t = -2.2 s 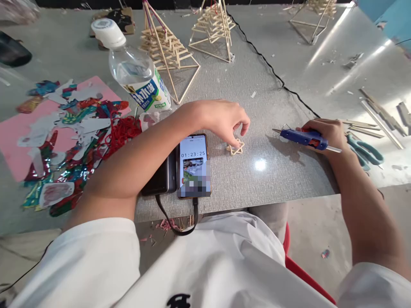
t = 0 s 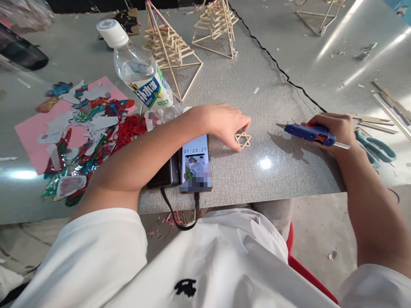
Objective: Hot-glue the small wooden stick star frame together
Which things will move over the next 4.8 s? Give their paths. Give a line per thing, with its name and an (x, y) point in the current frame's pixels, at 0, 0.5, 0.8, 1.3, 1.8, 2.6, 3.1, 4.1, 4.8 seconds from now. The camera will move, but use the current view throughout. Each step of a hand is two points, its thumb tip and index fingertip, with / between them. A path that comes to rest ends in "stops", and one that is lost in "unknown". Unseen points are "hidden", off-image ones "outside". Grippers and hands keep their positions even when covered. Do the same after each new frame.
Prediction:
left hand: (239, 151)/(242, 133) (238, 149)/(241, 133) (238, 148)/(243, 130) (237, 146)/(243, 133) (237, 145)/(244, 131) (238, 145)/(244, 134) (246, 144)/(246, 131) (242, 144)/(243, 128) (241, 144)/(242, 129)

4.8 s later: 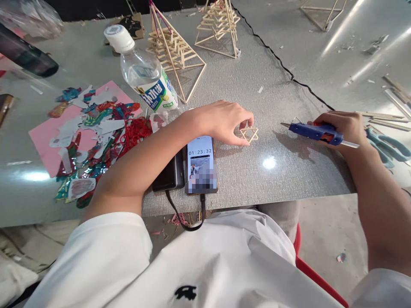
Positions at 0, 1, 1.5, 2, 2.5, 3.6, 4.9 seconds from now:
blue hot glue gun: (316, 133) (311, 143) (304, 148) (296, 147) stops
left hand: (246, 144)/(246, 129) (246, 142)/(247, 128) (253, 144)/(252, 131) (250, 145)/(251, 132) (251, 147)/(254, 135) stops
right hand: (307, 130)/(314, 131) (301, 129)/(301, 129) (294, 133)/(293, 132) (286, 140)/(287, 135) (284, 144)/(288, 137) (284, 142)/(290, 141) (288, 139)/(288, 137)

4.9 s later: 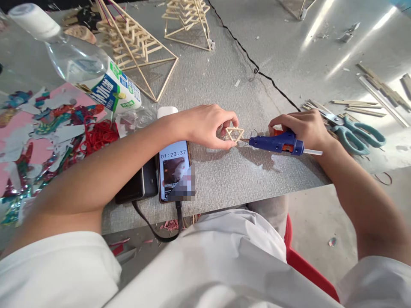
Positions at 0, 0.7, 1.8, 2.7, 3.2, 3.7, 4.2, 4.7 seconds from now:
blue hot glue gun: (277, 144) (275, 145) (295, 133) (296, 129) (297, 130) (297, 131) (281, 116) (280, 114)
left hand: (231, 145)/(233, 132) (235, 145)/(233, 131) (232, 148)/(228, 133) (223, 146)/(225, 132) (224, 144)/(224, 133) (226, 146)/(224, 132) (217, 145)/(226, 132) (222, 147)/(227, 135)
right hand: (268, 133)/(269, 131) (265, 137)/(269, 134) (279, 121)/(283, 125) (282, 119)/(286, 122) (282, 120)/(286, 122) (280, 120)/(285, 123) (282, 118)/(288, 103) (295, 115)/(292, 98)

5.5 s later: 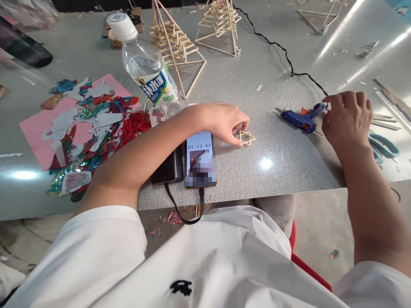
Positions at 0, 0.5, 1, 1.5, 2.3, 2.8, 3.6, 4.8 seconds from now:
small wooden stick star: (247, 138) (256, 134) (263, 140) (302, 113) (282, 113) (292, 112) (304, 107) (306, 110)
left hand: (240, 145)/(239, 135) (247, 142)/(253, 131) (256, 152)/(257, 143) (332, 97)/(306, 109) (290, 101)/(293, 105) (313, 102)/(301, 103) (314, 114)/(298, 112) (306, 119)/(305, 112)
right hand: (323, 112)/(317, 103) (268, 143)/(267, 132) (264, 144)/(258, 137) (295, 121)/(297, 109) (275, 127)/(277, 118) (295, 114)/(295, 116) (298, 118)/(297, 123) (316, 112)/(299, 125)

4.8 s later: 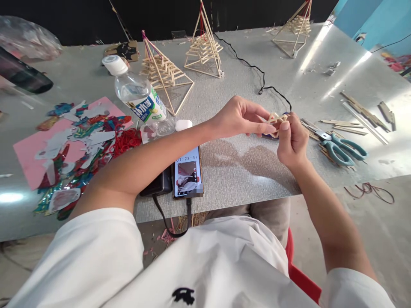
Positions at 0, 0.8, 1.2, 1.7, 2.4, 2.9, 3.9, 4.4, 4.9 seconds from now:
small wooden stick star: (277, 122) (269, 126) (266, 129) (266, 129) (267, 129) (267, 126) (271, 122) (277, 116) (275, 121)
left hand: (277, 130)/(276, 124) (274, 141)/(274, 127) (276, 123)/(273, 126) (282, 125)/(273, 124) (283, 126)/(274, 126) unknown
right hand: (283, 124)/(275, 135) (281, 122)/(277, 138) (277, 123)/(274, 137) (264, 130)/(272, 142) (262, 132)/(272, 142) (265, 128)/(273, 141) (267, 126)/(273, 139) (278, 122)/(275, 136) (285, 120)/(273, 128)

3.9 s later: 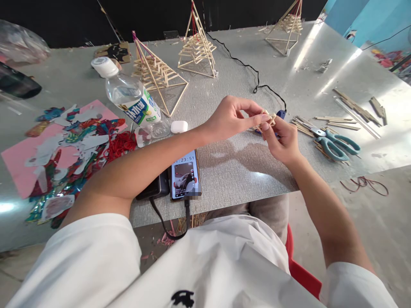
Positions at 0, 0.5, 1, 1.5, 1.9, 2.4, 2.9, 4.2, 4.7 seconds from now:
small wooden stick star: (266, 121) (272, 114) (270, 119) (268, 119) (267, 119) (265, 102) (257, 125) (222, 126) (222, 122)
left hand: (272, 119)/(266, 120) (273, 123)/(268, 120) (265, 126)/(265, 126) (271, 130)/(263, 133) (268, 130)/(259, 135) (265, 103)/(259, 112) (270, 118)/(257, 127) (224, 100)/(218, 107) (223, 126)/(220, 118)
right hand: (262, 124)/(268, 137) (273, 120)/(271, 134) (280, 118)/(269, 126) (275, 118)/(268, 126) (273, 119)/(268, 126) (278, 117)/(273, 117) (250, 134)/(257, 111) (270, 116)/(265, 112) (319, 146)/(312, 141)

